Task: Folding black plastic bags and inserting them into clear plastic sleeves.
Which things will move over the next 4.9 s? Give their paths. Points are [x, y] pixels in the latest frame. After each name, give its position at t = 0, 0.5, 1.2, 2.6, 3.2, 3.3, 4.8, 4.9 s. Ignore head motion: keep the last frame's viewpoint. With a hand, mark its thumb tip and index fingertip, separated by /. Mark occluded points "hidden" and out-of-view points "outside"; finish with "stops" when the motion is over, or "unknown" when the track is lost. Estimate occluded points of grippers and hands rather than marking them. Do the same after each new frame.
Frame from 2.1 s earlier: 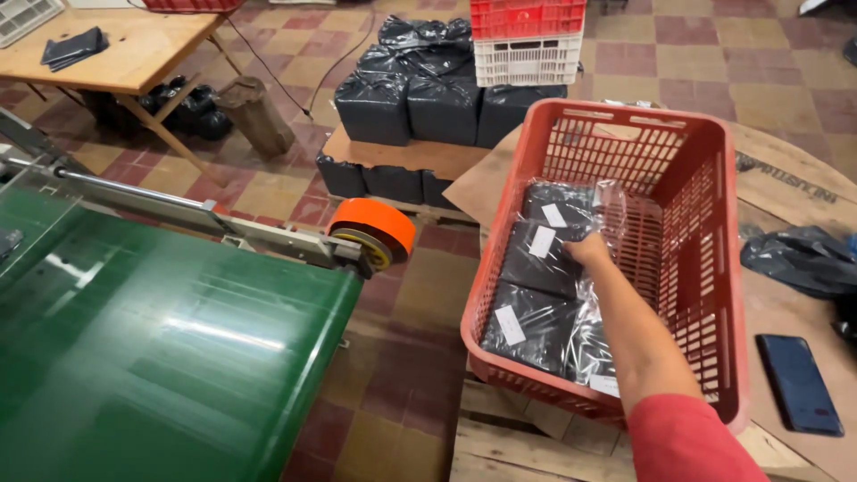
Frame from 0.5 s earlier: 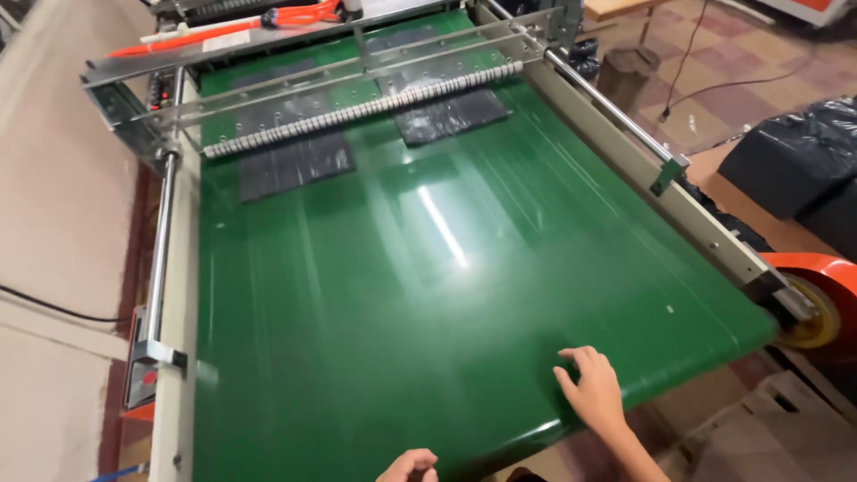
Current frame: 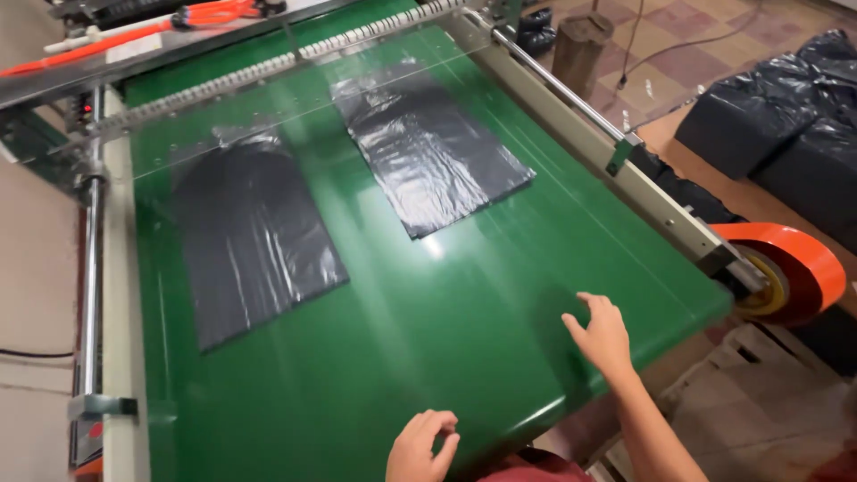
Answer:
black plastic bag: [428, 147] [484, 229] [494, 230] [530, 271] [509, 295] [509, 297] [529, 313] [529, 316]
left hand: [452, 435]/[455, 426] [502, 328]/[490, 316] [543, 261]/[526, 229] [510, 385]/[507, 377] [434, 268]/[427, 261] [430, 273]/[421, 268] [451, 301]/[457, 303] [454, 307]/[447, 301]
right hand: [566, 317]/[579, 297] [587, 284]/[613, 265] [583, 286]/[610, 271] [656, 305]/[638, 300] [538, 227]/[543, 220] [538, 229]/[544, 220] [624, 326]/[602, 319] [618, 327]/[603, 323]

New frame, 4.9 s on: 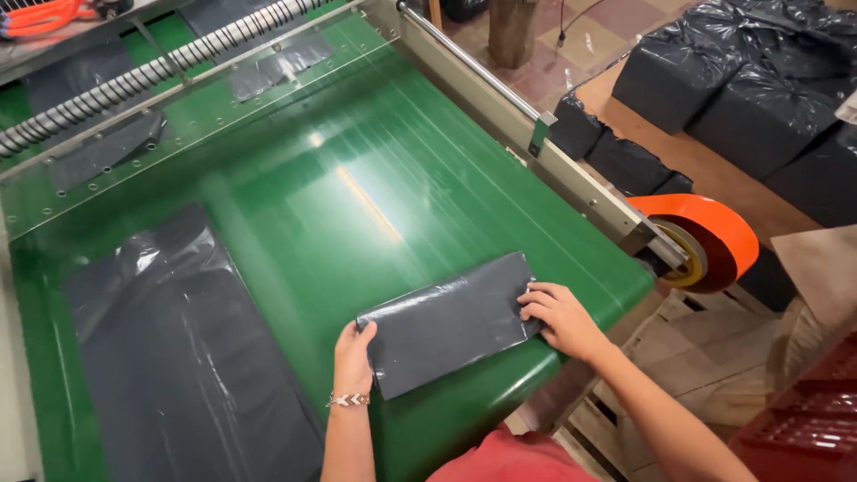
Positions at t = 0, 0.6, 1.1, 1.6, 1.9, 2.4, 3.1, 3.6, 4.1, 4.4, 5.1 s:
black plastic bag: [450, 324] [461, 325] [457, 321] [471, 337] [487, 318] [480, 311] [488, 314] stops
black plastic bag: [188, 361] [188, 361] [188, 361] [188, 361] [188, 361] [188, 361] [208, 359] [212, 357] [285, 413] [289, 375] [299, 363]
left hand: [374, 323]/[368, 315] [461, 323]/[439, 293] [417, 402]/[407, 369] [420, 317]/[441, 357] [442, 315]/[429, 331] [412, 366]/[392, 355] [284, 472]/[273, 471] outside outside [95, 420]/[91, 416] [143, 394]/[127, 389]
right hand: [542, 321]/[525, 320] [431, 330]/[437, 287] [475, 322]/[470, 282] [488, 386]/[515, 394] [510, 329]/[496, 329] [482, 354]/[480, 346] [312, 442]/[283, 405] [294, 446]/[264, 453] outside [263, 329]/[263, 310] [260, 296]/[274, 273]

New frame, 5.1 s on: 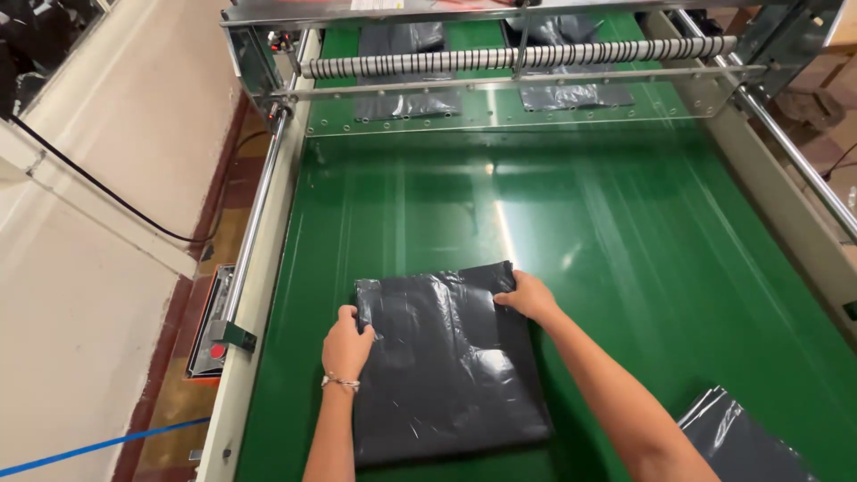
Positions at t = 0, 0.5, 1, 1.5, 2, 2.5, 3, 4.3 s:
black plastic bag: [449, 364] [445, 366] [439, 399] [446, 416] [447, 426] [444, 420] [449, 456] [573, 473]
left hand: [369, 328]/[356, 314] [471, 371]/[461, 346] [325, 335]/[374, 343] [376, 388]/[362, 368] [460, 421]/[461, 380] [409, 471]/[384, 402] outside outside/[569, 473]
right hand: [493, 299]/[507, 283] [484, 293]/[487, 276] [510, 395]/[499, 382] [524, 464]/[513, 463] [428, 440]/[434, 382] [485, 431]/[519, 377] outside outside/[630, 427]

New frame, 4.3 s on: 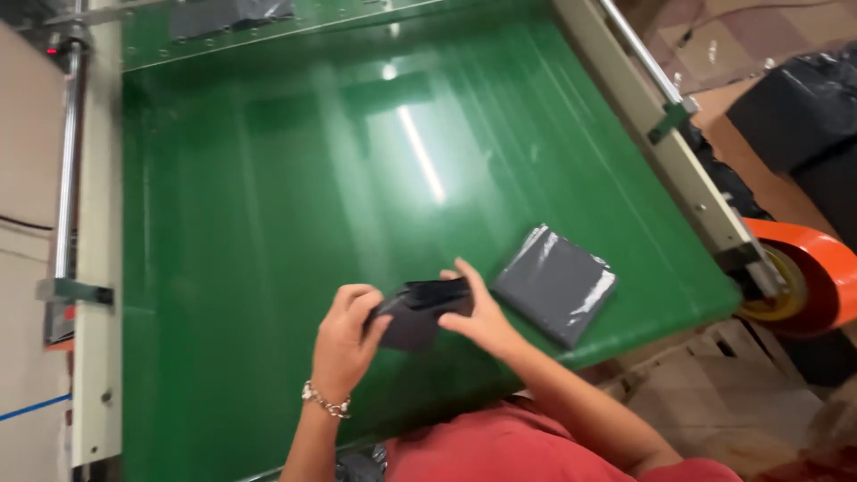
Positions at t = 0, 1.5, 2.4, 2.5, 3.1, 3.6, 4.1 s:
black plastic bag: [422, 312] [574, 262] [410, 329] [409, 325] [409, 319] outside outside
left hand: [388, 315]/[382, 300] [566, 263]/[554, 245] outside outside outside outside outside
right hand: [438, 321]/[460, 262] [572, 287]/[586, 223] [408, 313]/[414, 306] [407, 311]/[409, 304] [411, 306]/[419, 300] outside outside

